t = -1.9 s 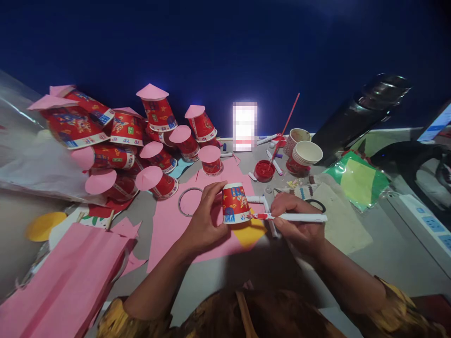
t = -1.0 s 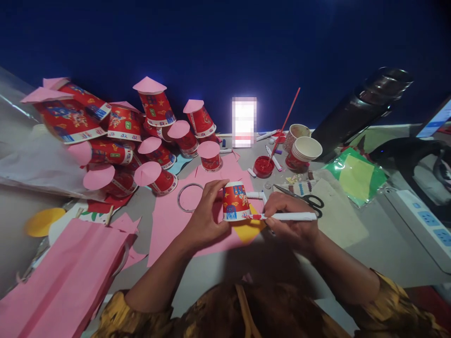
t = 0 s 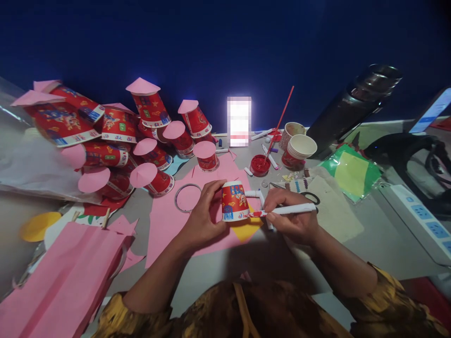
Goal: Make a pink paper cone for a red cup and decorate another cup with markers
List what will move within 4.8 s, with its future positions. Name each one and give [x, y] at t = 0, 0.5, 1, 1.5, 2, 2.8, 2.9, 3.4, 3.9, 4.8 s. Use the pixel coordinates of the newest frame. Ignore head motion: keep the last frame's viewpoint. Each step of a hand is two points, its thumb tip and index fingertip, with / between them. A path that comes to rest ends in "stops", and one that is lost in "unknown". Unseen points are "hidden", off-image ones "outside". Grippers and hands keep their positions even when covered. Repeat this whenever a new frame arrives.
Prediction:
right hand: [266, 214]/[268, 216] [267, 213]/[268, 215] [263, 217]/[265, 220] [266, 215]/[267, 217] [265, 215]/[267, 216] [267, 205]/[269, 206] [265, 207]/[267, 209] [262, 211]/[265, 213] [264, 213]/[267, 215] [266, 211]/[269, 213]

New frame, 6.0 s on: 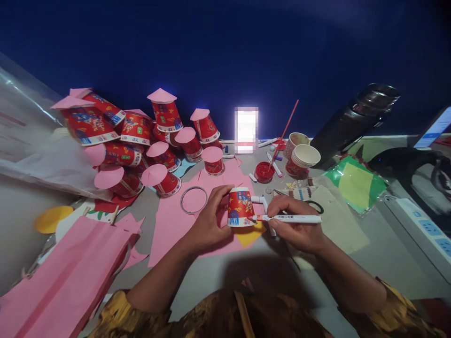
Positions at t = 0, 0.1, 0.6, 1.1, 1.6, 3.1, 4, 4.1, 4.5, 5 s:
white marker with red tip: [289, 219] [288, 219] [285, 223] [292, 219] [287, 222] [276, 210] [273, 208] stops
left hand: [235, 225]/[236, 188] [233, 224]/[236, 188] [232, 226]/[237, 190] [231, 226]/[237, 189] [233, 226]/[236, 188] [241, 227]/[236, 191] [238, 227]/[241, 196] [238, 227]/[242, 196] [238, 227]/[239, 194] [243, 225]/[238, 192]
right hand: [269, 220]/[271, 221] [268, 220]/[271, 221] [268, 224]/[270, 224] [272, 219]/[275, 221] [270, 225]/[272, 227] [267, 209]/[261, 200] [267, 208]/[259, 200] [266, 209]/[258, 200] [264, 211]/[256, 202] [263, 212]/[256, 201]

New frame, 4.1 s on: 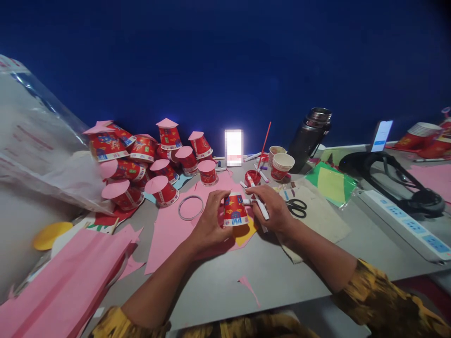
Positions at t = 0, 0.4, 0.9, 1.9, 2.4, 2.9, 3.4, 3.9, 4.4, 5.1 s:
red printed paper cup: [234, 210] [234, 209] [232, 209] [236, 207] [236, 206] [237, 209] [237, 206] [236, 206] [235, 207] [227, 198]
white marker with red tip: [260, 201] [258, 204] [257, 200] [250, 200] [252, 198] [250, 201] [253, 198] [252, 198] [252, 198] [264, 195]
left hand: [231, 224]/[233, 194] [232, 224]/[230, 193] [236, 222]/[229, 190] [232, 223]/[231, 191] [234, 224]/[230, 189] [230, 226]/[232, 191] [233, 226]/[228, 187] [234, 224]/[228, 187] [237, 222]/[229, 188] [229, 212]/[220, 183]
right hand: [255, 204]/[245, 193] [253, 205]/[243, 195] [252, 205]/[243, 194] [242, 230]/[239, 187] [243, 227]/[240, 189] [242, 231]/[237, 189] [242, 223]/[239, 188] [242, 224]/[240, 186] [241, 227]/[240, 185] [255, 196]/[248, 187]

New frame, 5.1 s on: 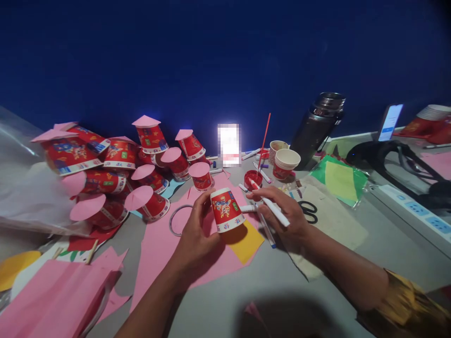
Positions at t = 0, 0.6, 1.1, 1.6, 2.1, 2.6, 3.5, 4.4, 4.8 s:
red printed paper cup: [226, 210] [222, 206] [208, 201] [208, 203] [223, 208] [228, 212] hidden [207, 200] [210, 203]
white marker with red tip: [271, 206] [266, 210] [255, 212] [259, 207] [271, 201] [259, 207] [259, 206] [245, 224] [245, 220]
short white glue tube: [247, 208] [247, 208] [240, 211] [242, 203] [246, 191] stops
left hand: [229, 228]/[216, 192] [231, 219]/[210, 194] [214, 212]/[193, 192] [211, 215]/[205, 195] [223, 225]/[208, 197] [233, 232]/[216, 196] unknown
right hand: [259, 207]/[251, 197] [255, 209]/[245, 202] [252, 216]/[243, 207] [251, 207]/[245, 200] [262, 199]/[253, 193] [248, 244]/[246, 191] [247, 228]/[244, 192] [246, 220]/[238, 216] [237, 233]/[245, 221]

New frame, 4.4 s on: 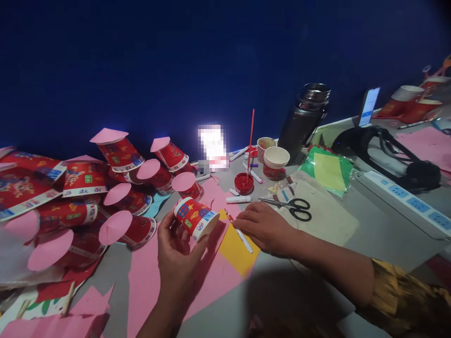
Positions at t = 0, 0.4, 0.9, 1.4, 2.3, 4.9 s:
red printed paper cup: [196, 219] [200, 222] [199, 224] [207, 222] stops
white marker with red tip: [241, 235] [241, 229] [248, 202] [259, 181] [261, 182] [265, 186]
left hand: [211, 229]/[178, 211] [210, 231]/[182, 214] [213, 230]/[183, 213] [219, 228]/[189, 212] [221, 231]/[191, 211] [210, 235]/[180, 211]
right hand: [241, 230]/[233, 227] [234, 246]/[241, 229] [251, 212]/[247, 202] [265, 191]/[263, 186] [268, 190]/[267, 187] outside

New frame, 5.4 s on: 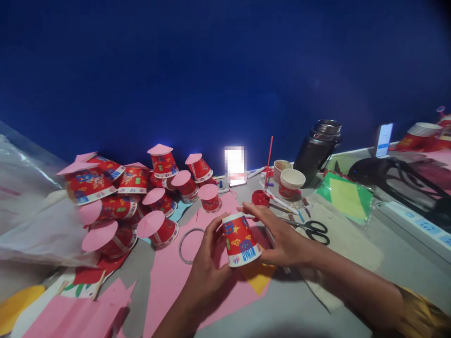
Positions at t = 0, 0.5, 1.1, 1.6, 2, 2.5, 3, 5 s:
red printed paper cup: [241, 240] [236, 235] [211, 218] [226, 229] [218, 230] [215, 227] [213, 225] [259, 262]
white marker with blue end: hidden hidden [274, 244] [272, 237] [270, 239] [268, 237] [267, 236] [270, 226]
left hand: [242, 256]/[223, 216] [226, 250]/[229, 219] [219, 235]/[193, 212] [234, 246]/[209, 216] [211, 253]/[209, 220] [198, 233]/[226, 225] [196, 226]/[225, 228] unknown
right hand: [248, 255]/[242, 204] [249, 249]/[242, 214] [274, 263]/[273, 246] [276, 245]/[265, 246] [273, 248]/[264, 251] [271, 250]/[265, 254] [270, 252]/[265, 257] [271, 284]/[260, 232]

